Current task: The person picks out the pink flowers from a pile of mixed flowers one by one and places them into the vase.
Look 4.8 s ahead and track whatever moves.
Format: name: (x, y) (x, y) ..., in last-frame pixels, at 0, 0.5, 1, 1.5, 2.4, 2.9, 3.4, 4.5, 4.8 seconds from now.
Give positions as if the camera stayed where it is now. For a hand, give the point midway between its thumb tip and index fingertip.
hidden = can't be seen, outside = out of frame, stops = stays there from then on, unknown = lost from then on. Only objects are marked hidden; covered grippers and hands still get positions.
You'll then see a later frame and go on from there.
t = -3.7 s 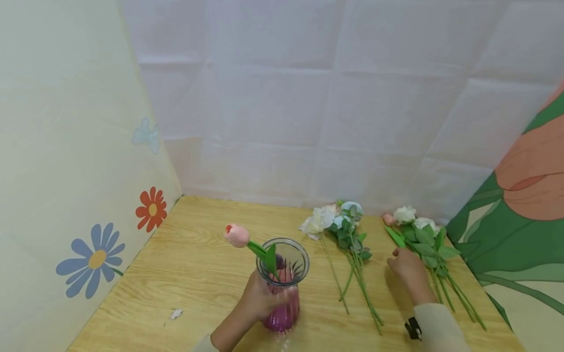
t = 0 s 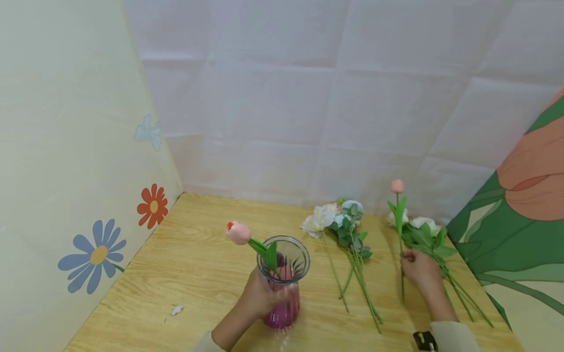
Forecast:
pink tulip: (400, 229) (397, 224) (397, 218) (396, 209) (396, 199) (393, 193) (389, 185) (366, 175) (344, 185)
right hand: (417, 255) (412, 251) (408, 246) (403, 241) (396, 234) (388, 230) (377, 224) (347, 218) (334, 226)

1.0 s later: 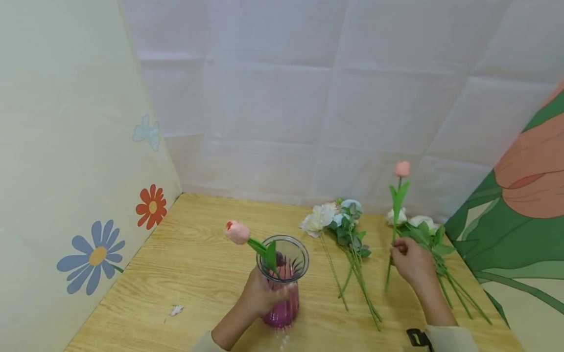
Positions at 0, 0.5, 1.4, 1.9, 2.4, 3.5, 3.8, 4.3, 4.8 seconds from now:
pink tulip: (396, 217) (394, 207) (395, 198) (392, 192) (387, 184) (364, 174) (343, 184) (329, 193) (315, 198)
right hand: (406, 245) (402, 240) (395, 232) (387, 228) (376, 222) (346, 217) (333, 225) (322, 233) (313, 239)

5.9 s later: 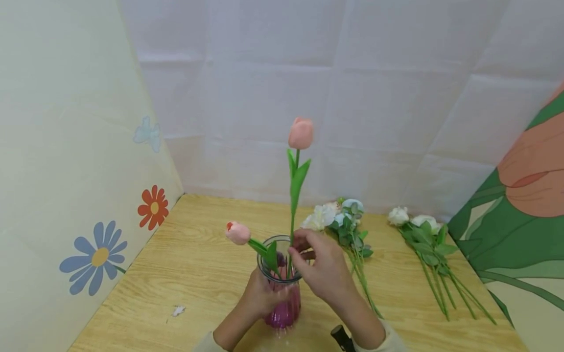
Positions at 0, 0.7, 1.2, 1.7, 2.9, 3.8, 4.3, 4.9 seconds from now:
pink tulip: (294, 200) (286, 245) stops
right hand: (302, 247) (300, 251) (302, 251) (306, 250) (343, 248) (385, 253) (409, 258) (435, 265)

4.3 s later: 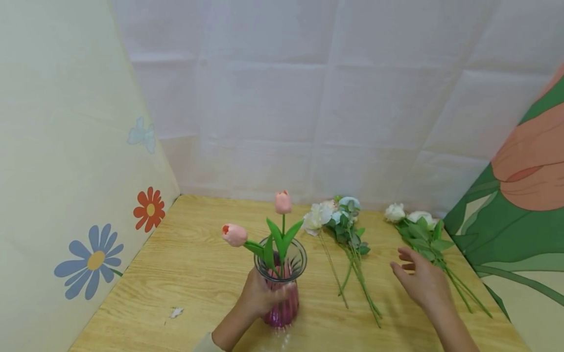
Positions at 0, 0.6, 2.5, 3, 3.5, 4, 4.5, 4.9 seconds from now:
small white rose: (418, 240) (418, 240) (418, 240) (419, 239) (421, 237) (423, 236) (422, 231) (416, 227)
right hand: (406, 255) (432, 261) unknown

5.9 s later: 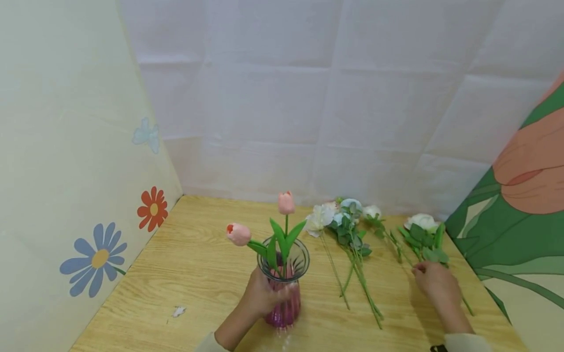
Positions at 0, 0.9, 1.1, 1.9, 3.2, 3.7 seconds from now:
small white rose: (392, 241) (379, 245) (377, 246) stops
right hand: (426, 270) (402, 274) (399, 274) (394, 277) (406, 274) (423, 278)

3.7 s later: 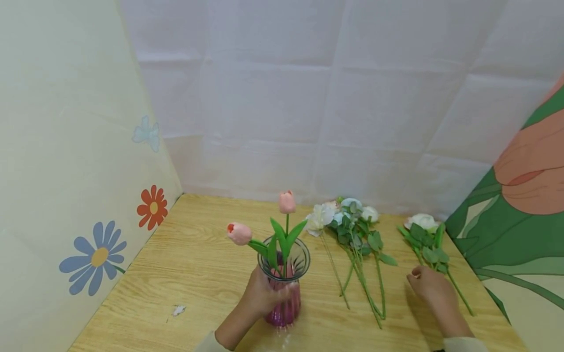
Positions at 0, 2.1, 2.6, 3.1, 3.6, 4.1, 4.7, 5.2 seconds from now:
large white rose: (433, 250) hidden hidden (438, 243) (430, 236) (417, 229) (397, 227) (377, 227)

